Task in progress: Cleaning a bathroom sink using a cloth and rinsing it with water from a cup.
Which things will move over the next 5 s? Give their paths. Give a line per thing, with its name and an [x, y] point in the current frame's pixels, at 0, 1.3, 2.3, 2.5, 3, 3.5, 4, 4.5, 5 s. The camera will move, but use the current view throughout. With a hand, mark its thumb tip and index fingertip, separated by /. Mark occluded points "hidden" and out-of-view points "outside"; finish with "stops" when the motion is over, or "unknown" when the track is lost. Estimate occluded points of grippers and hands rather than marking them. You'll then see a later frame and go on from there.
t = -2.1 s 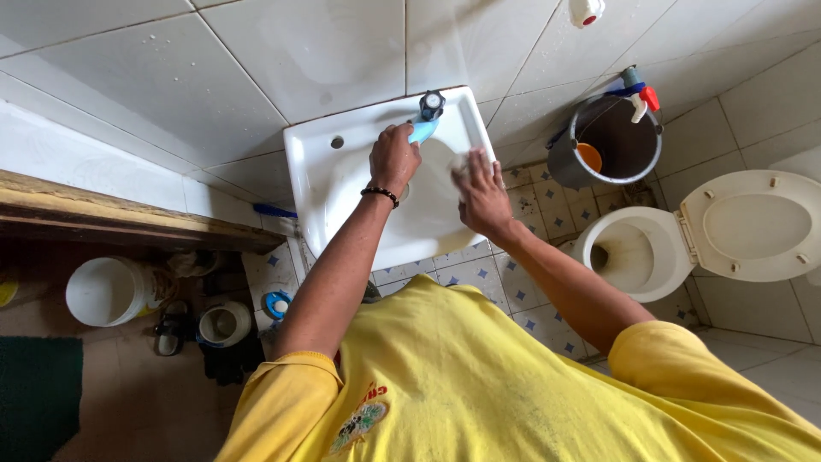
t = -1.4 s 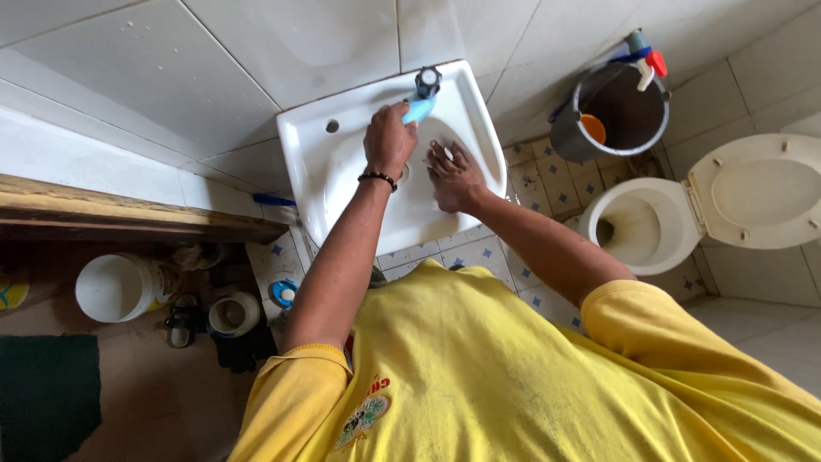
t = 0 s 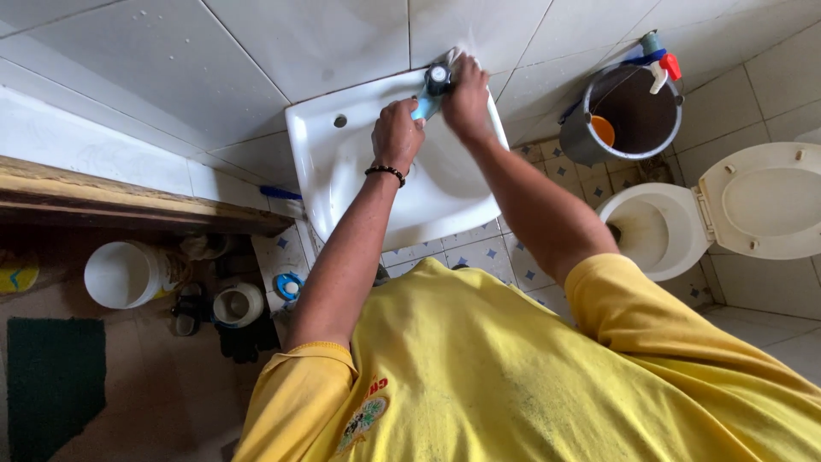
crumpled whitish cloth: [454, 59] [447, 111] [436, 134] [434, 157] [412, 167] stops
orange plastic cup: [600, 131] [600, 131] [600, 131] [600, 131] [600, 131] [600, 131] [593, 127] [598, 123] [630, 111]
left hand: [421, 121]/[415, 104] [421, 121]/[415, 105] [418, 125]/[412, 107] [413, 122]/[406, 101] [412, 163]/[405, 153] [587, 152]/[580, 114] [616, 121]/[604, 119] [607, 127]/[594, 127] [607, 129]/[593, 128]
right hand: [459, 88]/[469, 54] [448, 141]/[447, 124] [438, 144]/[442, 120] [433, 156]/[440, 138] [480, 150]/[472, 143] [653, 135]/[651, 132] [599, 133]/[611, 129] [616, 114]/[620, 112] [646, 121]/[653, 115]

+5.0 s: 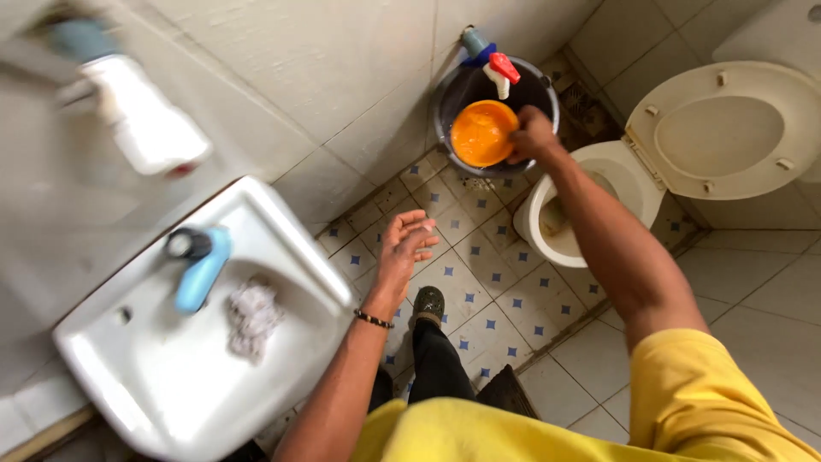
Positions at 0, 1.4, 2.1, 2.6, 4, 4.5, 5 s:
orange plastic cup: [485, 133] hidden hidden hidden hidden outside [339, 327]
left hand: [427, 225]/[422, 213] outside/[12, 139] [31, 169]/[67, 155] [168, 181]/[175, 177] [91, 136]/[144, 123] [121, 158]/[165, 158] [178, 193]/[207, 206]

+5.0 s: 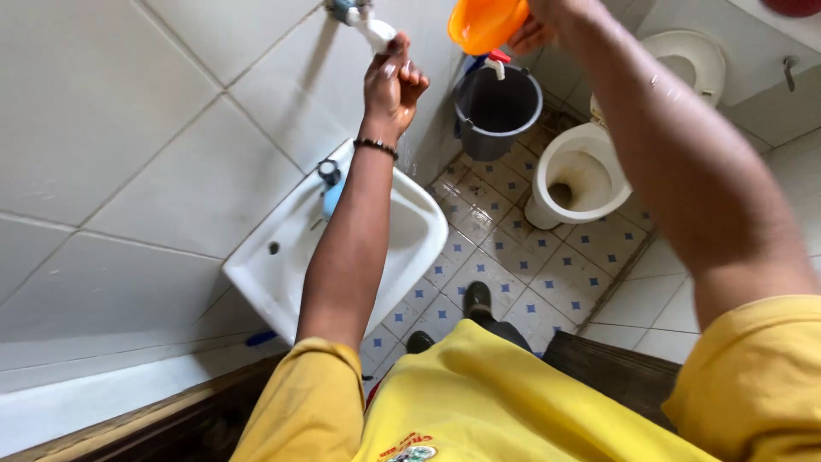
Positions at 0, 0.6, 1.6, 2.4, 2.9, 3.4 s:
orange plastic cup: [488, 22] [518, 61] [476, 100] [513, 62] [500, 93] [502, 78]
left hand: [401, 34]/[401, 53] [459, 107]/[464, 110] [473, 113]/[464, 117] [470, 87]/[469, 89] [477, 88]/[476, 93] [488, 105]/[485, 111]
right hand: outside/[512, 4] [517, 94]/[530, 85] [477, 122]/[479, 119] [525, 86]/[520, 93] [523, 95]/[521, 98] [503, 106]/[509, 101]

